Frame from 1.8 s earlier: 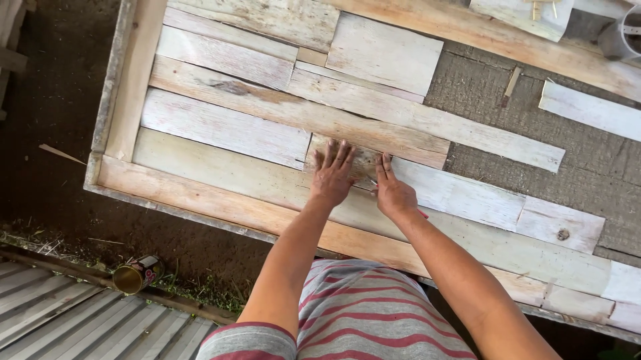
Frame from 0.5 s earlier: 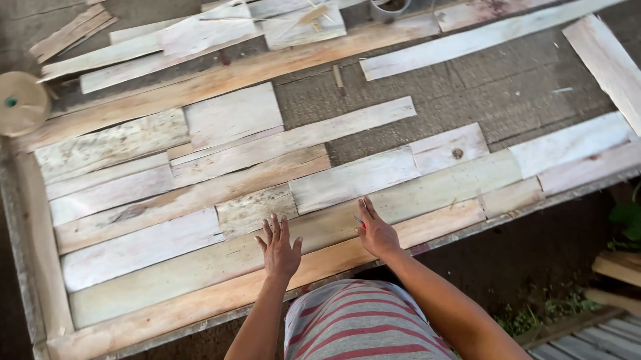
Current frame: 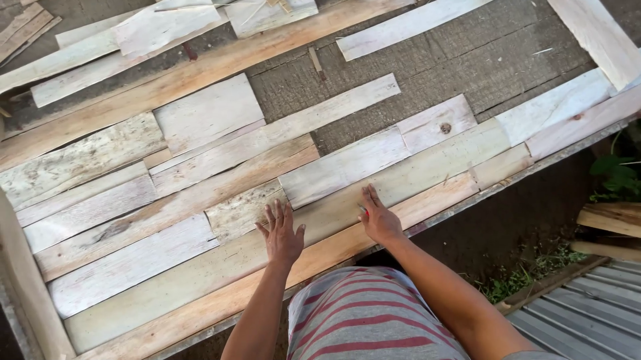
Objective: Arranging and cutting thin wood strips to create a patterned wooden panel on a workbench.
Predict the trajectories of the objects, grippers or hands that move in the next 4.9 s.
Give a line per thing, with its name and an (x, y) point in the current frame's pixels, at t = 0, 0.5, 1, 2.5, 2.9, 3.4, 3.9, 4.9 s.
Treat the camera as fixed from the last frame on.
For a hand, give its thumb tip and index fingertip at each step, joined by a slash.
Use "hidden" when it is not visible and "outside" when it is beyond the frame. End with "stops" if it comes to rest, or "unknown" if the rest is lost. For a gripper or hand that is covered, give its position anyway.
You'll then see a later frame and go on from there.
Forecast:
red utility knife: (366, 214) (370, 191) (340, 85) (313, 14) (312, 12) (297, 6) (363, 17) (355, 15)
small brown tape strip: (316, 61) (316, 61) (316, 61) outside outside outside stops
left hand: (303, 227)/(287, 203) (303, 217)/(288, 195) (309, 124)/(291, 106) (307, 59)/(299, 46) (306, 56)/(300, 45) (308, 58)/(302, 48) (311, 61)/(303, 51) (311, 64)/(303, 51)
right hand: (362, 217)/(363, 189) (360, 195)/(364, 179) (331, 93)/(336, 88) (293, 20)/(281, 9) (295, 23)/(281, 7) (290, 8)/outside outside outside

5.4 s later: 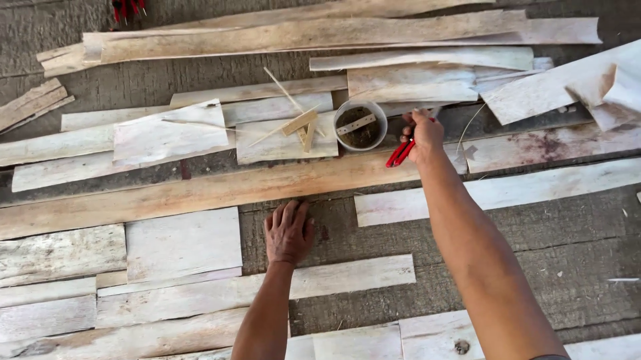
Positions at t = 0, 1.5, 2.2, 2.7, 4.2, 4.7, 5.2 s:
red utility knife: (403, 151) (402, 118) (402, 103) (304, 272) outside outside outside
long pinkish-white wood strip: (232, 140) (271, 111) (244, 33) (203, 243) (174, 333) (166, 305) (169, 308)
left hand: (310, 220)/(305, 205) (314, 222)/(308, 206) (314, 227)/(307, 210) (257, 270)/(263, 257) (206, 357)/(199, 351) (183, 335)/(174, 332) (181, 340)/(175, 335)
right hand: (413, 111)/(414, 114) (381, 84)/(388, 75) (376, 56)/(381, 55) (278, 240)/(292, 239) outside (310, 331)/(319, 332) (306, 328)/(314, 324)

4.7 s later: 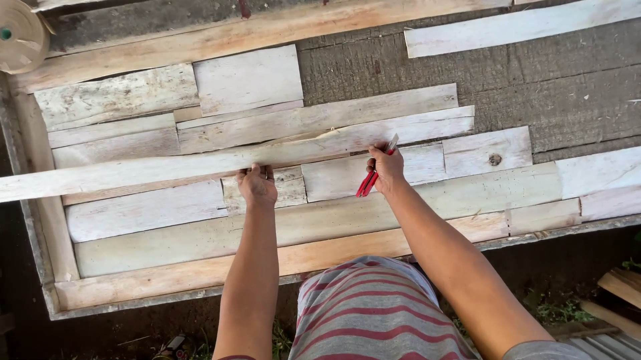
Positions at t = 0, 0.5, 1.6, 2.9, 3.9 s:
red utility knife: (373, 175) (370, 174) (385, 147) (382, 150) (344, 147)
left hand: (253, 166)/(245, 163) (252, 169)/(245, 166) (253, 166)/(239, 174) (335, 157)/(336, 134) (299, 168)/(292, 139)
right hand: (367, 147)/(375, 146) (363, 145)/(370, 143) (376, 148)/(379, 131) (375, 153)/(377, 133) (341, 157)/(331, 134)

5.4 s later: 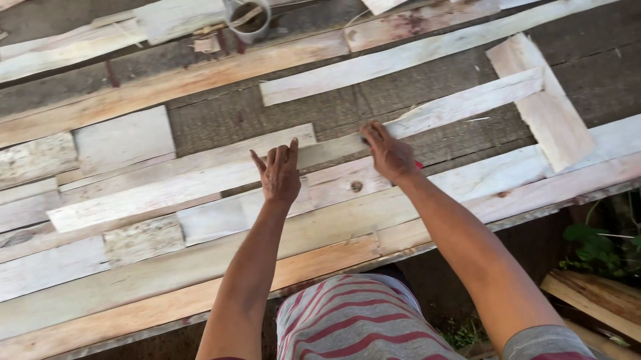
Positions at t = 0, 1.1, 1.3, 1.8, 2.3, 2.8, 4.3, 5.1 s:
red utility knife: (403, 158) (447, 142) (431, 131) (359, 158) (361, 155) (359, 153) (345, 62) (331, 37)
long pinkish-white wood strip: (316, 154) (409, 133) (410, 136) (387, 140) (384, 140) (385, 137) (384, 44) (361, 23)
left hand: (291, 169)/(294, 141) (343, 167)/(335, 138) (326, 176)/(317, 147) (287, 185)/(277, 159) (274, 185)/(268, 163) (274, 185)/(267, 164) (262, 97)/(251, 83) (253, 68)/(238, 57)
right hand: (374, 151)/(362, 128) (425, 140)/(412, 123) (438, 143)/(423, 122) (349, 163)/(330, 143) (350, 160)/(334, 143) (350, 158)/(336, 139) (344, 71)/(325, 48) (324, 46)/(308, 28)

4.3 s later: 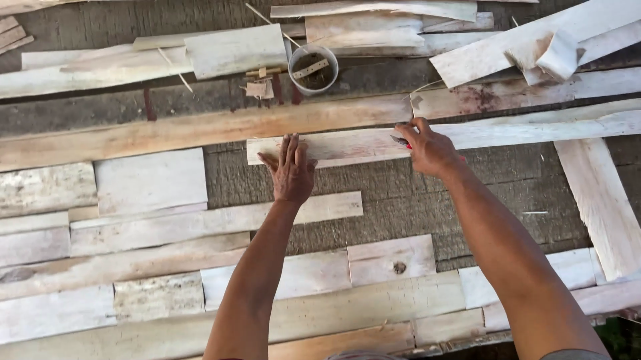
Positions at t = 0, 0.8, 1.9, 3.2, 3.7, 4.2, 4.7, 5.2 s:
red utility knife: (416, 148) (402, 113) (446, 160) (386, 244) (387, 245) (432, 237) stops
long pinkish-white wood strip: (461, 135) (434, 101) (423, 105) stops
long white wood strip: (541, 120) (541, 120) (499, 130) (447, 241) (442, 235) (451, 232) stops
left hand: (314, 163)/(306, 149) (308, 128)/(294, 115) (333, 180)/(337, 155) (318, 264)/(303, 239) (318, 265)/(300, 238) (329, 262)/(309, 230) stops
right hand: (412, 156)/(396, 129) (392, 121)/(377, 98) (431, 164)/(415, 138) (367, 247)/(353, 227) (369, 248)/(355, 226) (417, 244)/(399, 218) stops

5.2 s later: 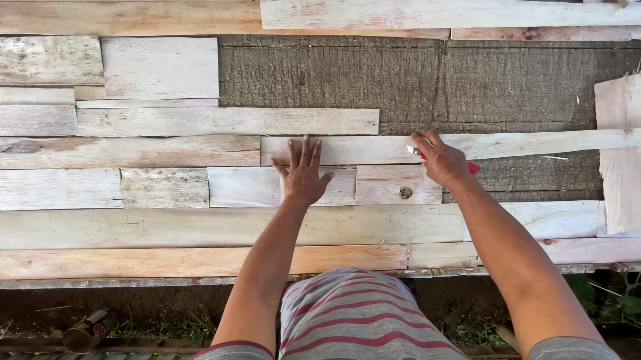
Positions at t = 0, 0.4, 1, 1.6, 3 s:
red utility knife: (443, 159) (442, 159) (442, 161) (426, 158) (374, 175)
left hand: (332, 174)/(318, 141) (333, 173)/(318, 141) (333, 172)/(319, 141) (336, 169)/(320, 137) (331, 184)/(318, 155)
right hand: (425, 164)/(412, 137) (423, 164)/(412, 138) (422, 164)/(412, 140) (409, 165)/(406, 134) (369, 179)/(373, 156)

